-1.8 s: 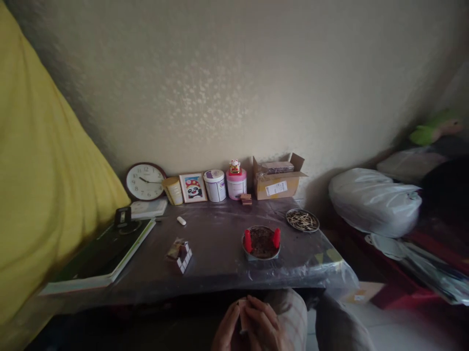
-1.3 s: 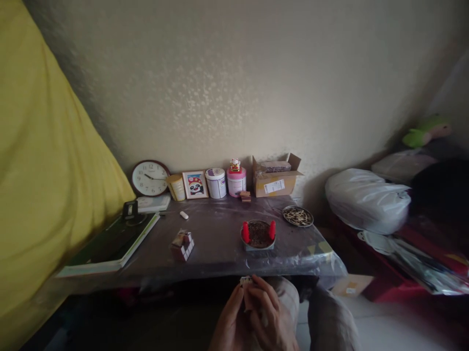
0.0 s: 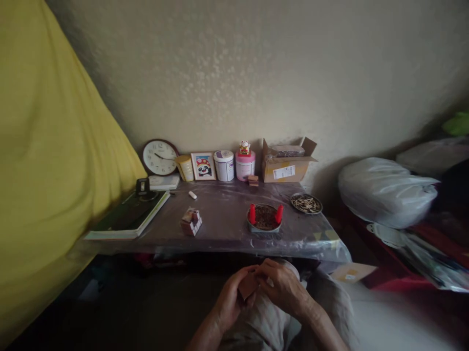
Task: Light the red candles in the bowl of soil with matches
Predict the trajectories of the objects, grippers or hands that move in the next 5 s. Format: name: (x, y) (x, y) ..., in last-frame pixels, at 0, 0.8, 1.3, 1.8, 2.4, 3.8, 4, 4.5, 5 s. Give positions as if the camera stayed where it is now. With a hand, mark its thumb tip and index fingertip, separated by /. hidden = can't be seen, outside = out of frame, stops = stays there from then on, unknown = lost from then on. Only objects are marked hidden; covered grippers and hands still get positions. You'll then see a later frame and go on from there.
small brown matchbox: (248, 287) (251, 279) (251, 270) (249, 264) (244, 268) (254, 257) (256, 259) (256, 259) (256, 253)
wooden matchstick: hidden hidden hidden hidden (248, 265) (259, 260) (261, 261) (260, 259) (260, 252)
left hand: (249, 268)/(257, 268) (252, 269)/(258, 266) (250, 266)/(252, 258) (246, 261)/(248, 258) (244, 256)/(245, 256) (251, 261)/(253, 248) (249, 261)/(254, 249) (251, 257)/(254, 253) (252, 254)/(254, 246)
right hand: (263, 276)/(255, 280) (259, 270)/(255, 278) (262, 265)/(256, 270) (264, 261)/(258, 265) (256, 264)/(253, 268) (267, 260)/(261, 263) (269, 260)/(264, 266) (269, 260)/(263, 266) (267, 254)/(263, 253)

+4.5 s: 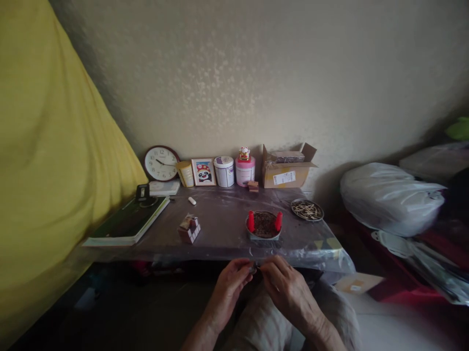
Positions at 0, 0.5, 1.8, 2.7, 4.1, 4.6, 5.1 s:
small brown matchbox: (254, 269) (253, 263) (245, 255) (235, 261) (230, 258) stops
wooden matchstick: (258, 270) (258, 262) (274, 237) (277, 230) (258, 213) (256, 211) (255, 211)
left hand: (248, 267)/(252, 262) (249, 264)/(251, 255) (237, 255)/(241, 253) (230, 258)/(234, 256) (227, 256)/(230, 255) stops
right hand: (266, 270)/(260, 277) (265, 265)/(261, 263) (283, 242)/(279, 243) (283, 234)/(281, 236) (264, 214)/(263, 218) (261, 212)/(261, 216) (259, 211)/(259, 215)

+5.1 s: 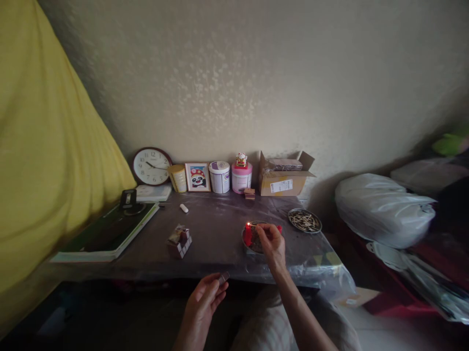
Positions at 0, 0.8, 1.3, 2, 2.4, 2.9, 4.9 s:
wooden matchstick: (253, 225) (253, 224) (255, 223) (285, 217) (316, 227) (322, 235) hidden
right hand: (257, 226)/(257, 229) (258, 226)/(257, 228) (261, 225)/(260, 229) (294, 221)/(292, 225) (326, 224)/(325, 228) (324, 236)/(323, 240) (304, 216)/(306, 215)

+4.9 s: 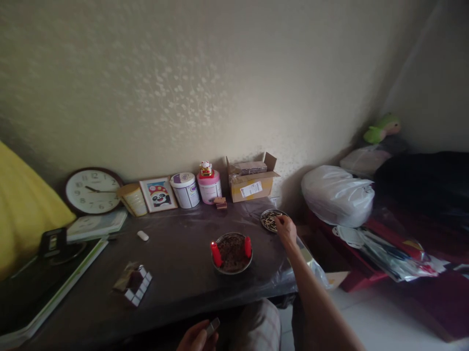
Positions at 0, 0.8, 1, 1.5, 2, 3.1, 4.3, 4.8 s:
small brown matchbox: hidden (223, 342) (227, 348) outside outside outside outside outside
right hand: (274, 217)/(277, 215) (251, 306)/(247, 312) (236, 337)/(227, 337) outside outside outside unknown

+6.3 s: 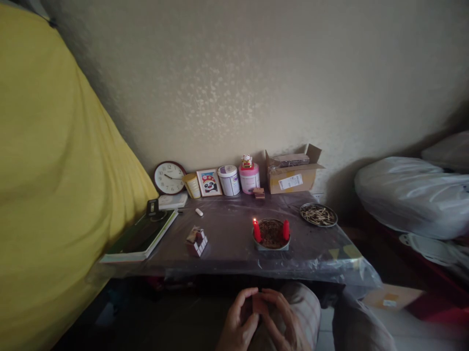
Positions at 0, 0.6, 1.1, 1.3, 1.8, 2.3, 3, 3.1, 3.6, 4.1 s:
small brown matchbox: (259, 303) (258, 303) (257, 302) (256, 302) (256, 302) (257, 308) (254, 306) (254, 307) (258, 310) (258, 323)
left hand: (258, 311)/(259, 293) (256, 312)/(258, 293) (255, 310)/(258, 293) (255, 309)/(257, 292) (254, 310)/(257, 293) (256, 316)/(258, 298) (252, 313)/(252, 299) (253, 315)/(253, 300) (247, 303)/(253, 299) (249, 311)/(257, 309)
right hand: (263, 312)/(259, 299) (262, 313)/(258, 299) (261, 309)/(257, 297) (260, 307)/(256, 296) (259, 310)/(256, 296) (261, 316)/(257, 303) (257, 309)/(252, 302) (259, 309)/(253, 303) (263, 319)/(259, 305) (263, 330)/(258, 316)

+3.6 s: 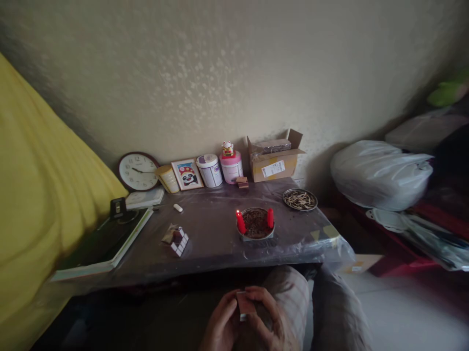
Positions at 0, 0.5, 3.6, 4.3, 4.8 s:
small brown matchbox: (245, 304) (246, 319) hidden (241, 315) (242, 311)
left hand: (233, 300)/(240, 293) (236, 307)/(244, 303) unknown
right hand: (251, 313)/(246, 298) (251, 327)/(245, 312) unknown

